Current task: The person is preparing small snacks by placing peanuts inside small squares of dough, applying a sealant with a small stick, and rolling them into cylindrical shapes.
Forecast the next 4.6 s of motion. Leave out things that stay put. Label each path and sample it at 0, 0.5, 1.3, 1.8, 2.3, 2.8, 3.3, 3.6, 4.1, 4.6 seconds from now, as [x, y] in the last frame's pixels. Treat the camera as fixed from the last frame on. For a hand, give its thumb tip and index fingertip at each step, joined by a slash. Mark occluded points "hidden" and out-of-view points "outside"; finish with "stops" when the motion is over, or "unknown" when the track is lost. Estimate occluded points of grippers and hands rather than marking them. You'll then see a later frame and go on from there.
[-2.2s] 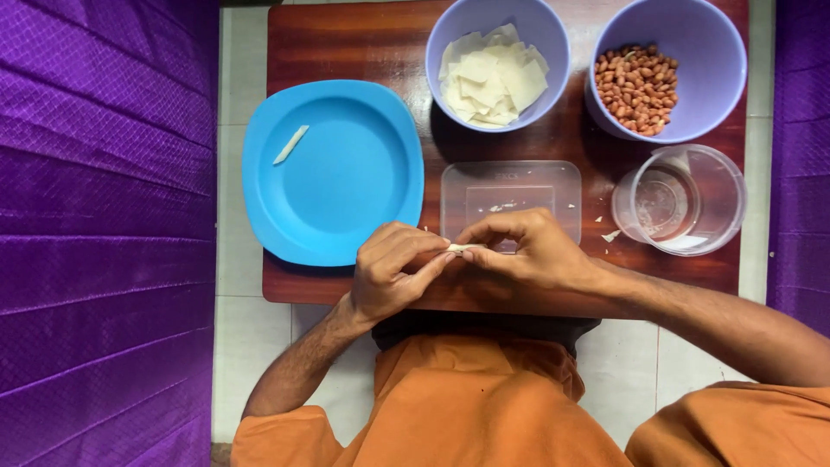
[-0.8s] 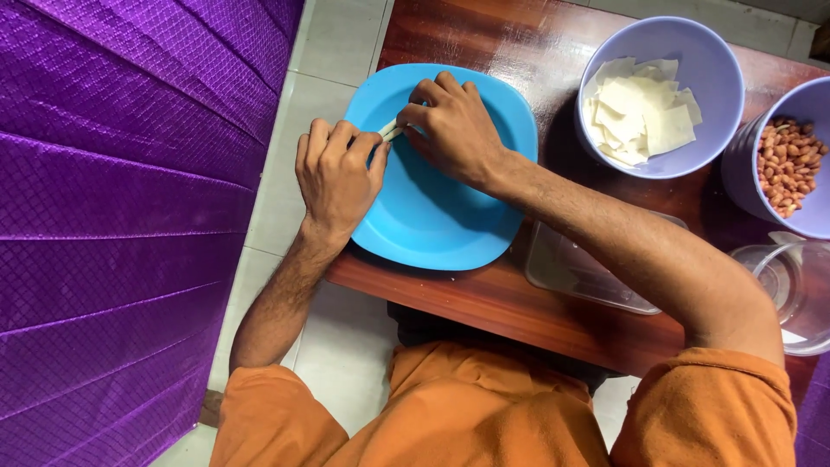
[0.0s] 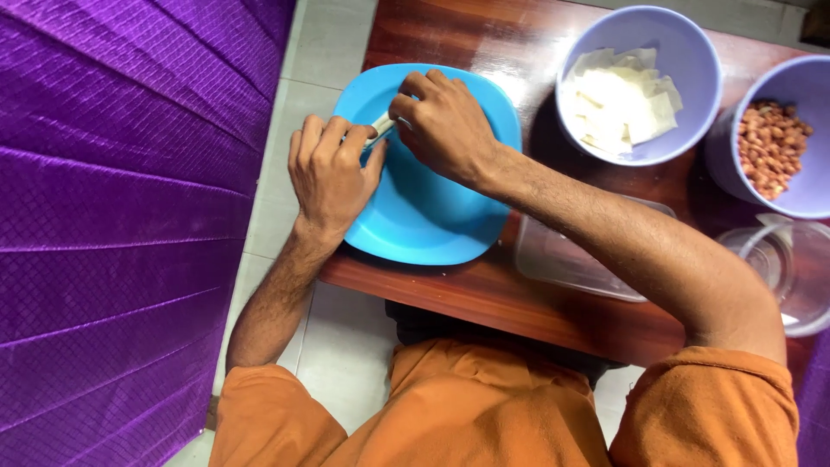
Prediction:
thin white dough square: hidden hidden hidden hidden hidden [666, 121] [661, 122] [663, 134] [688, 99] hidden
left hand: [377, 138]/[370, 135] [522, 148]/[515, 143] [585, 138]/[592, 99] [597, 117]/[598, 110] [592, 118]/[615, 103] [641, 126]/[688, 86] [630, 131]/[691, 82] [641, 144]/[679, 93] [601, 110]/[637, 87] [608, 83]/[628, 86]
right hand: [401, 121]/[401, 115] [606, 99]/[601, 85] [641, 128]/[638, 119] [663, 129]/[648, 115] [684, 146]/[665, 115] [698, 121]/[695, 95] [684, 148]/[679, 111] [680, 128]/[689, 141] [704, 110]/[703, 107] [635, 125]/[620, 123]

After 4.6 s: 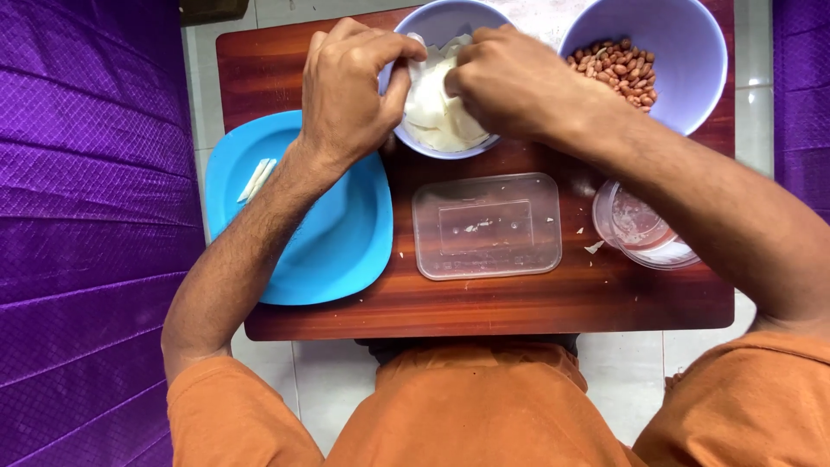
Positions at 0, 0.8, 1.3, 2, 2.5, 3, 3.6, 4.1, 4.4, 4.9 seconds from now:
small thin white dough square: hidden hidden [454, 64] [474, 126] [489, 175] [494, 179] [494, 193] [487, 191] [486, 184] [491, 174]
left hand: [399, 62]/[417, 58] [411, 65]/[419, 53] [439, 114]/[434, 60] [459, 129]/[473, 114] [471, 182]/[449, 135] [481, 183]/[480, 177] [492, 195]/[484, 167] [469, 183]/[470, 174] [463, 181]/[462, 172] [468, 190]/[467, 159]
right hand: [468, 87]/[458, 90] [459, 104]/[466, 110] [461, 69]/[465, 65] [499, 125]/[486, 119] [494, 184]/[498, 141] [494, 181]/[493, 153] [500, 184]/[504, 152] [507, 179]/[511, 152] [502, 187]/[499, 168] [511, 181]/[503, 179]

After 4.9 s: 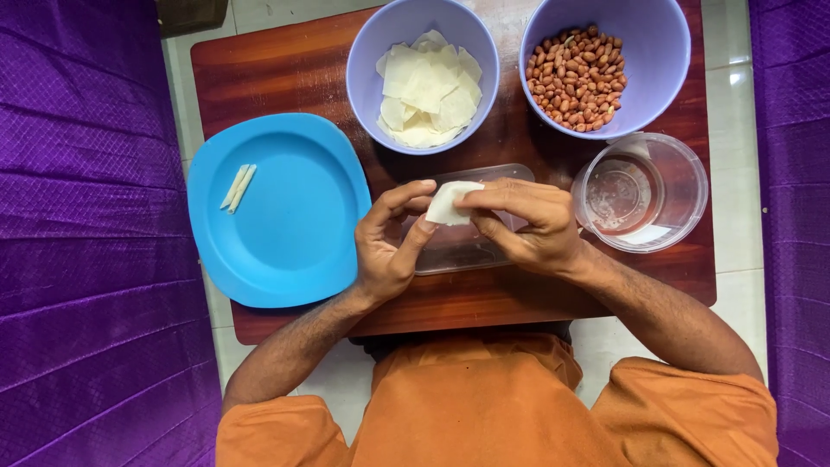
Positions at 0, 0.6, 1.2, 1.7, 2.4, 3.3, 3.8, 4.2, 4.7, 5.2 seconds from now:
small thin white dough square: [453, 202] [443, 195] [442, 200] [444, 201] [460, 206] [464, 212] [459, 216] [458, 231] [458, 214] [461, 228]
left hand: [432, 218]/[429, 187] [433, 217]/[394, 168] [436, 220]/[401, 174] [443, 224]/[409, 182] [451, 229]/[416, 177] [439, 219]/[427, 187] [453, 228]/[431, 188] [445, 226]/[428, 186] stops
right hand: [472, 208]/[464, 208] [444, 260]/[429, 212] [464, 254]/[447, 192] [466, 218]/[462, 176] [460, 223]/[457, 170] [460, 225]/[455, 178] [468, 200]/[459, 172] [460, 220]/[452, 179] [470, 210]/[469, 164] [460, 229]/[457, 175]

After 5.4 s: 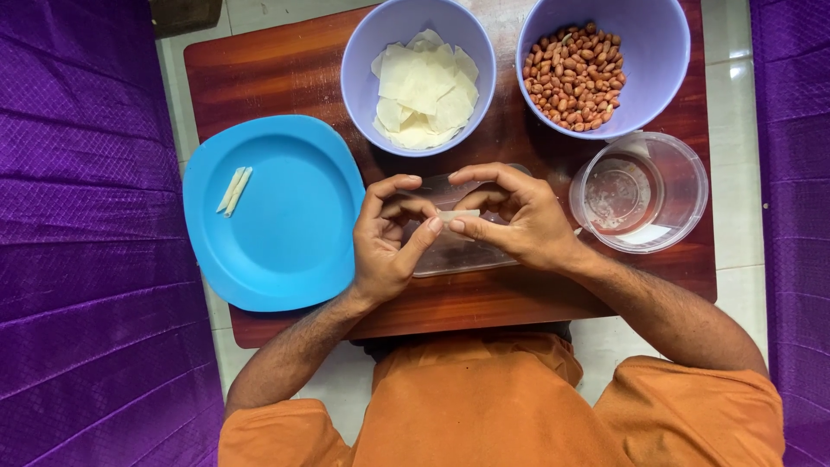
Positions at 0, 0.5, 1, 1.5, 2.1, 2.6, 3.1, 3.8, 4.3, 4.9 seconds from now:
small thin white dough square: [458, 222] [458, 219] [449, 223] [455, 214] [455, 199] [450, 203] [458, 209] [461, 204] [463, 198] [452, 206]
left hand: [439, 222]/[416, 179] [453, 233]/[436, 189] [434, 218]/[415, 180] [455, 233]/[449, 202] [447, 229]/[449, 197] [447, 228]/[444, 192] [455, 237]/[458, 207] [451, 234]/[456, 213] [452, 235]/[457, 215] [444, 228]/[451, 210]
right hand: [459, 226]/[455, 176] [466, 211]/[466, 159] [462, 225]/[459, 173] [466, 212]/[465, 172] [470, 207]/[459, 157] [469, 220]/[443, 190] [465, 206]/[455, 192] [471, 200]/[471, 174] [470, 190]/[470, 171] [469, 203]/[462, 204]

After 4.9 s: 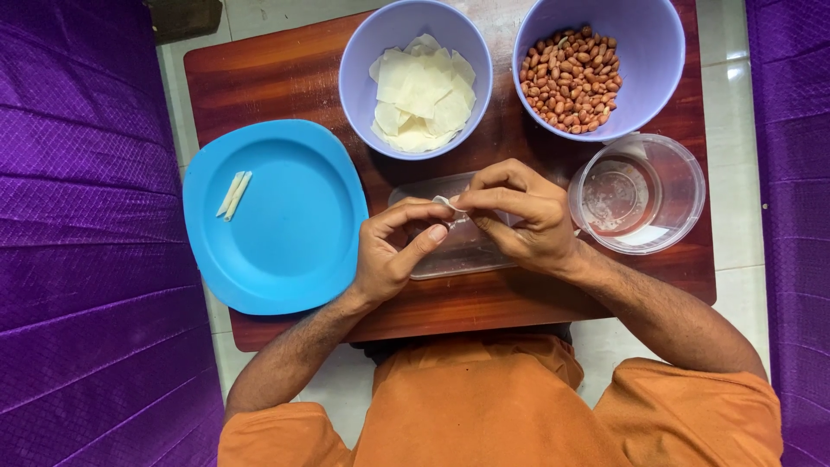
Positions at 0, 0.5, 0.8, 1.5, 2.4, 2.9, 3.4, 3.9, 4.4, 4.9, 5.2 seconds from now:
small thin white dough square: [450, 208] [461, 207] [463, 200] [449, 224] [453, 226] [454, 230] [448, 220] [447, 222] [445, 228] [451, 224] [449, 221]
left hand: [443, 229]/[449, 211] [443, 231]/[448, 211] [444, 227]/[444, 210] [438, 220]/[434, 211] [436, 221]/[437, 208] [445, 225]/[441, 208] [448, 225]/[439, 205] [431, 212]/[432, 201] [453, 233]/[444, 205] [442, 221]/[438, 206] [454, 225]/[448, 208]
right hand: [467, 204]/[460, 205] [464, 209]/[459, 195] [472, 197]/[463, 187] [459, 216]/[448, 205] [471, 215]/[454, 216] [465, 217]/[449, 215] [462, 209]/[451, 196] [458, 213]/[447, 198] [459, 217]/[448, 212] [460, 213]/[450, 206] [456, 212]/[450, 182]

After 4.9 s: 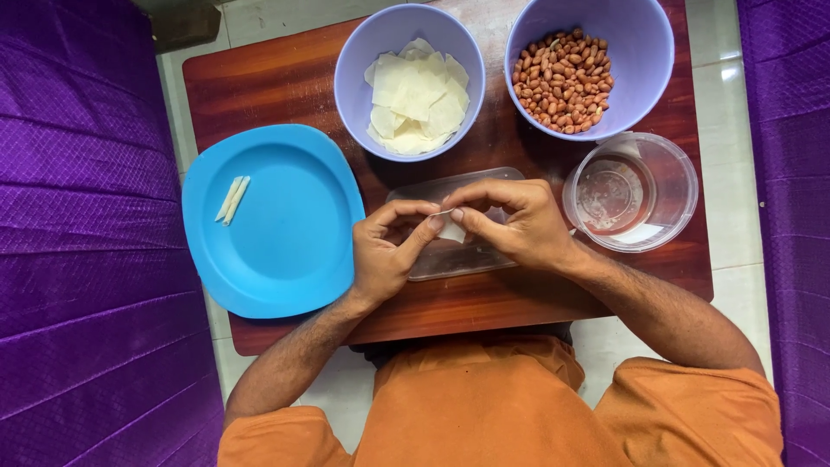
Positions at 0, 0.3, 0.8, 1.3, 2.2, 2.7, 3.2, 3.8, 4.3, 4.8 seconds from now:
small thin white dough square: [449, 224] [446, 222] [443, 224] [448, 216] [452, 212] [447, 206] [443, 201] [446, 208] [454, 210] [445, 230]
left hand: [440, 221]/[435, 207] [451, 226]/[445, 209] [438, 218]/[437, 208] [449, 226]/[444, 209] [434, 216]/[433, 206] [430, 217]/[435, 206] [435, 220]/[429, 193] [442, 226]/[433, 196] [448, 239]/[438, 206] [439, 220]/[427, 191]
right hand: [456, 213]/[447, 207] [453, 213]/[447, 183] [452, 219]/[448, 210] [459, 203]/[452, 194] [466, 201]/[464, 174] [471, 197]/[464, 178] [459, 220]/[445, 206] [460, 211]/[458, 193] [467, 202]/[470, 169] [452, 227]/[449, 184]

